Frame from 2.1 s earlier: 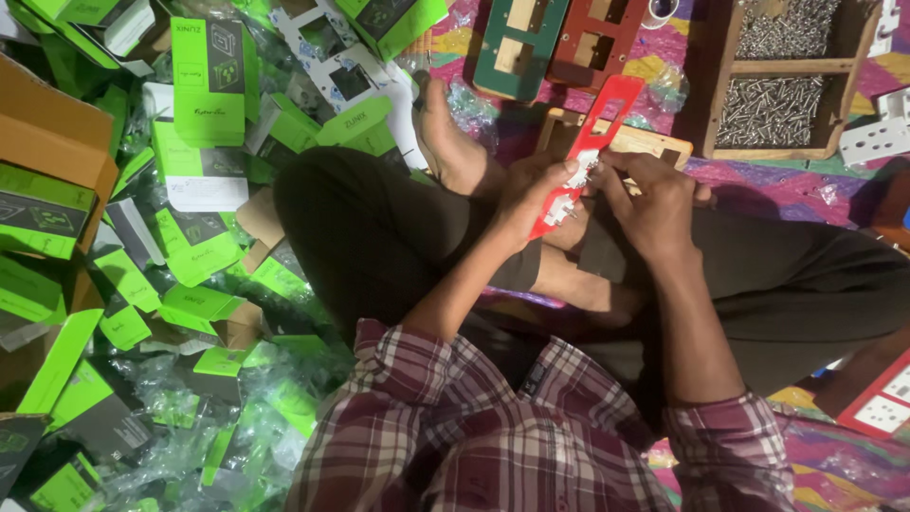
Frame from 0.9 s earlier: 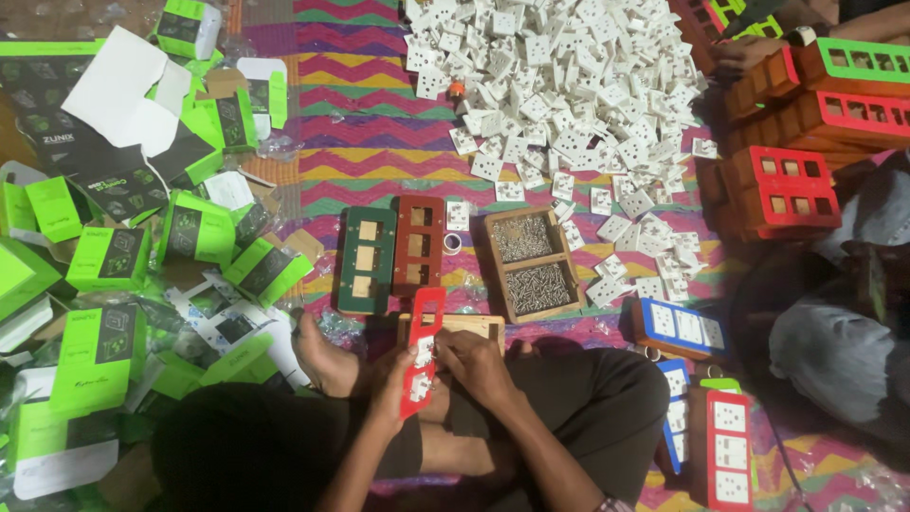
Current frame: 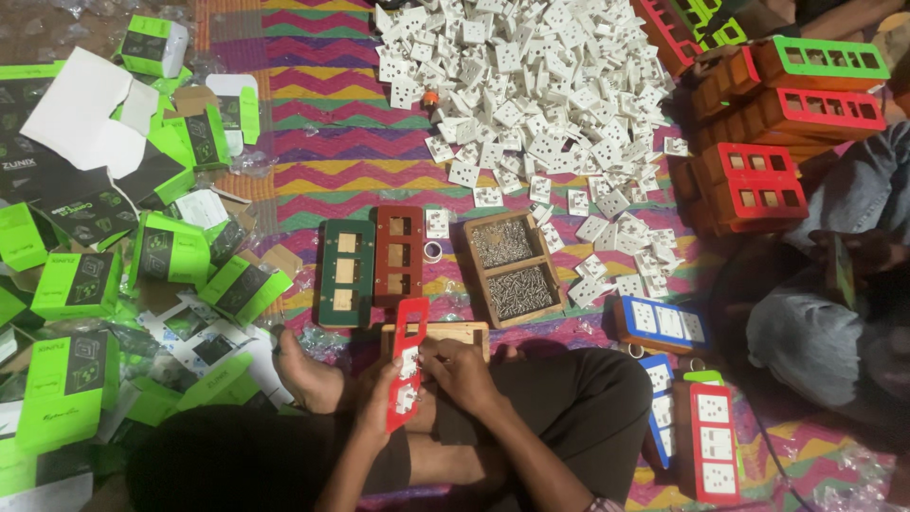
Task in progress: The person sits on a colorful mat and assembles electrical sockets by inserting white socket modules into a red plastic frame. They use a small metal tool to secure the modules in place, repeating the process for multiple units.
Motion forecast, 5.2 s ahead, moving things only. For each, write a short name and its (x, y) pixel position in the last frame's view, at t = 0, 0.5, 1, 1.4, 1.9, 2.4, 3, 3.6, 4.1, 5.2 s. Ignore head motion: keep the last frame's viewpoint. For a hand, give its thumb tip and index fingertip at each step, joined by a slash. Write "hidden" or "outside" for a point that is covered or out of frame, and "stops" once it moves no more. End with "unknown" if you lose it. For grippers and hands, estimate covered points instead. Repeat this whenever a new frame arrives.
red plastic socket frame: (407, 363) (410, 363) (406, 361) (402, 362) (403, 362) (408, 363) (410, 360) (413, 361) (420, 362) (436, 359)
left hand: (397, 359)/(415, 357) (402, 360)/(418, 349) (397, 360)/(413, 351) (392, 360)/(406, 358) (392, 359)/(406, 349) (398, 361)/(414, 352) (396, 355)/(423, 352) (398, 356)/(423, 356) (404, 362)/(429, 360) (424, 363)/(439, 361)
right hand: (423, 359)/(419, 346) (426, 349)/(429, 355) (422, 349)/(426, 351) (420, 355)/(420, 348) (417, 351)/(420, 354) (424, 353)/(427, 357) (430, 357)/(431, 349) (433, 353)/(429, 356) (436, 359)/(436, 359) (450, 364)/(454, 353)

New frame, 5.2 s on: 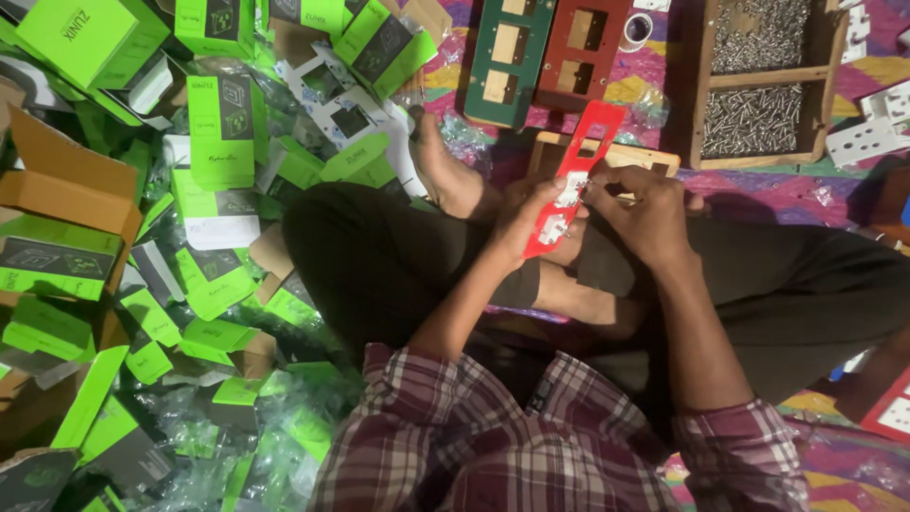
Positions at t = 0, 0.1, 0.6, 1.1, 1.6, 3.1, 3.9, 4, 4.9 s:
red plastic socket frame: (574, 179) (575, 179) (576, 178) (571, 175) (559, 162) (570, 174) (567, 175) (566, 175) (570, 166)
left hand: (560, 181)/(577, 182) (559, 180)/(577, 181) (560, 180)/(578, 178) (549, 169)/(581, 180) (521, 156)/(580, 169) (575, 207)/(577, 166) (575, 204)/(576, 163) (576, 205)/(577, 162) (580, 209)/(583, 174)
right hand: (590, 189)/(598, 178) (590, 189)/(598, 178) (591, 186)/(597, 179) (621, 174)/(615, 190) (642, 193)/(602, 166) (707, 112)/(709, 107) (737, 105)/(746, 107) (729, 105)/(731, 112) (587, 197)/(594, 183)

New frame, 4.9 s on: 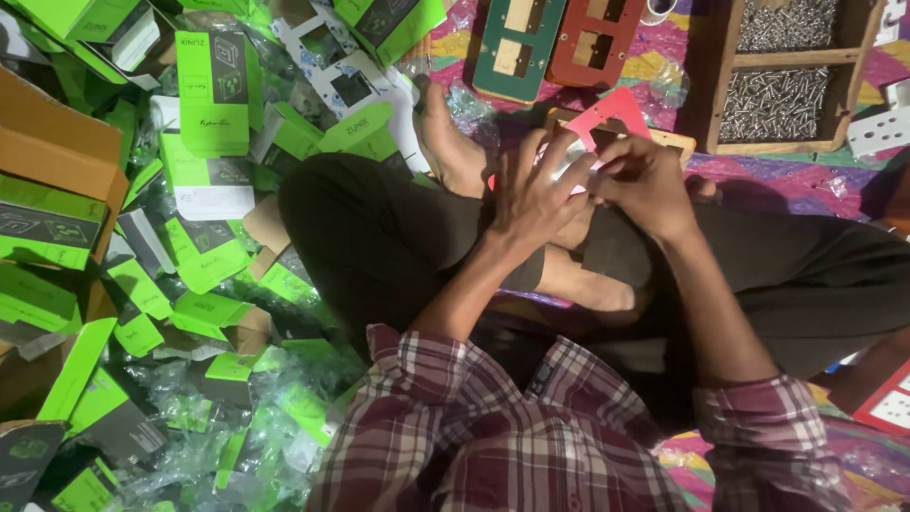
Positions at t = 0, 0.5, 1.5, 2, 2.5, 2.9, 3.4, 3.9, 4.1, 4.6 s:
red plastic socket frame: (576, 146) (578, 131) (576, 142) (572, 133) (574, 134) (574, 134) (558, 140) (554, 141) (550, 143) (563, 145)
left hand: (584, 192)/(590, 155) (585, 172)/(576, 141) (580, 183)/(579, 162) (576, 172)/(566, 154) (575, 183)/(575, 160) (571, 180)/(563, 102) (546, 186)/(558, 119) (550, 183)/(554, 120) (549, 186)/(548, 119) (558, 184)/(558, 115)
right hand: (592, 179)/(600, 165) (629, 166)/(627, 155) (585, 165)/(596, 132) (593, 160)/(603, 145) (589, 159)/(577, 155) (599, 139)/(593, 149) (565, 158)/(569, 162) (620, 167)/(615, 169) (725, 97)/(701, 109) (709, 94)/(710, 91)

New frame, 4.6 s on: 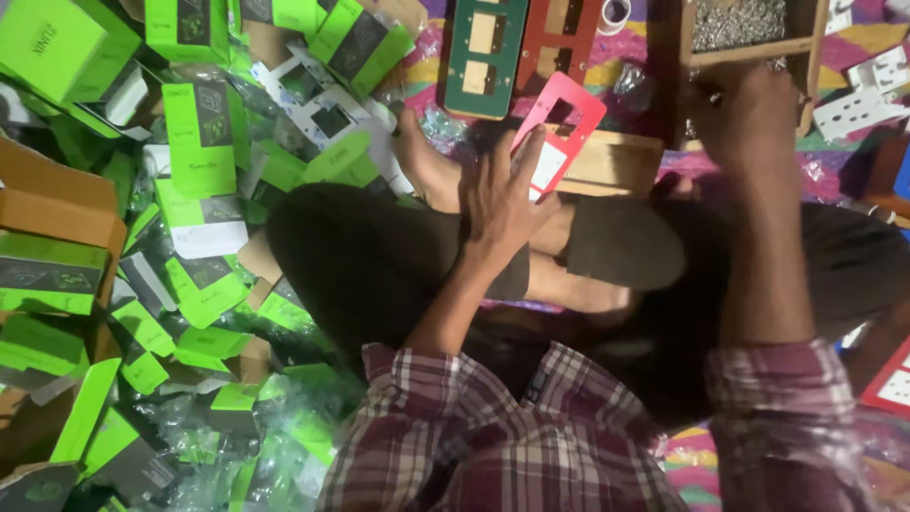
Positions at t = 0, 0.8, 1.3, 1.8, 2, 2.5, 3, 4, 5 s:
red plastic socket frame: (547, 154) (559, 147) (562, 147) (569, 146) (569, 146) (554, 139) (572, 144) (579, 158) (571, 160)
left hand: (547, 191)/(539, 125) (563, 194)/(554, 125) (567, 198)/(557, 124) (565, 191)/(565, 135) (568, 195)/(569, 166) (560, 188)/(562, 160) (568, 192)/(561, 157) (562, 169)/(575, 142) (563, 178)/(565, 144)
right hand: (685, 91)/(686, 88) (701, 95)/(704, 91) (581, 166)/(577, 161) (581, 163)/(613, 113) (577, 169)/(608, 105) (665, 101)/(657, 103) (724, 7)/(740, 6) (591, 151)/(594, 149) (577, 153)/(582, 141)

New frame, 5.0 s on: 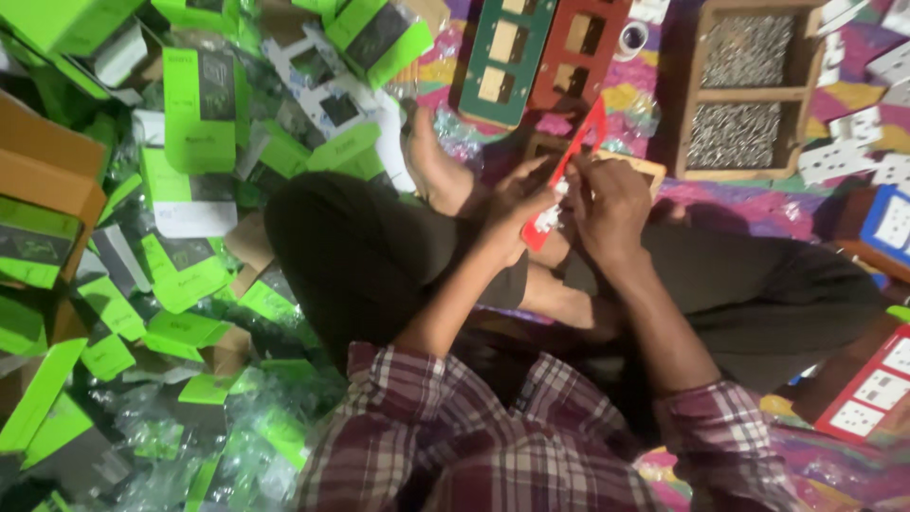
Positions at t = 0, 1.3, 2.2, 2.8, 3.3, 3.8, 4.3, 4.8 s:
right hand: (572, 170)/(578, 159) (584, 174)/(592, 162) (588, 170)/(587, 172) (589, 177)/(593, 173) (572, 179)/(572, 170) (570, 174)/(574, 170) (586, 156)/(584, 160) (598, 162)/(592, 162)

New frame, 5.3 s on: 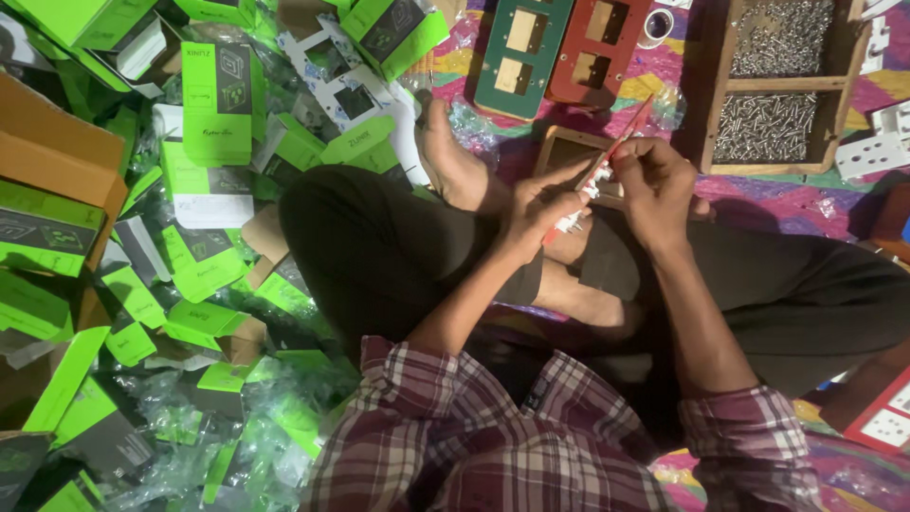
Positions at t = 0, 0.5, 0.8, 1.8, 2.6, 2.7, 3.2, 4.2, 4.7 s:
red plastic socket frame: (597, 171) (595, 168) (587, 168) (553, 208) (561, 203) (564, 202) (569, 209) stops
white socket module: (857, 158) (857, 158) (857, 158) (844, 173) (608, 197) (610, 200) (615, 210) stops
left hand: (581, 195)/(591, 158) (578, 194)/(591, 157) (573, 195)/(586, 160) (573, 241)/(587, 157) (583, 235)/(597, 160) (582, 236)/(602, 169) (598, 236)/(598, 185) (604, 238)/(601, 188) (605, 236)/(601, 187)
right hand: (621, 153)/(618, 153) (616, 160)/(619, 155) (600, 160)/(610, 151) (820, 169)/(851, 167) (615, 193)/(635, 189) (616, 198)/(646, 182) (734, 131)/(737, 126) (676, 179)/(676, 173) (627, 199)/(630, 183)

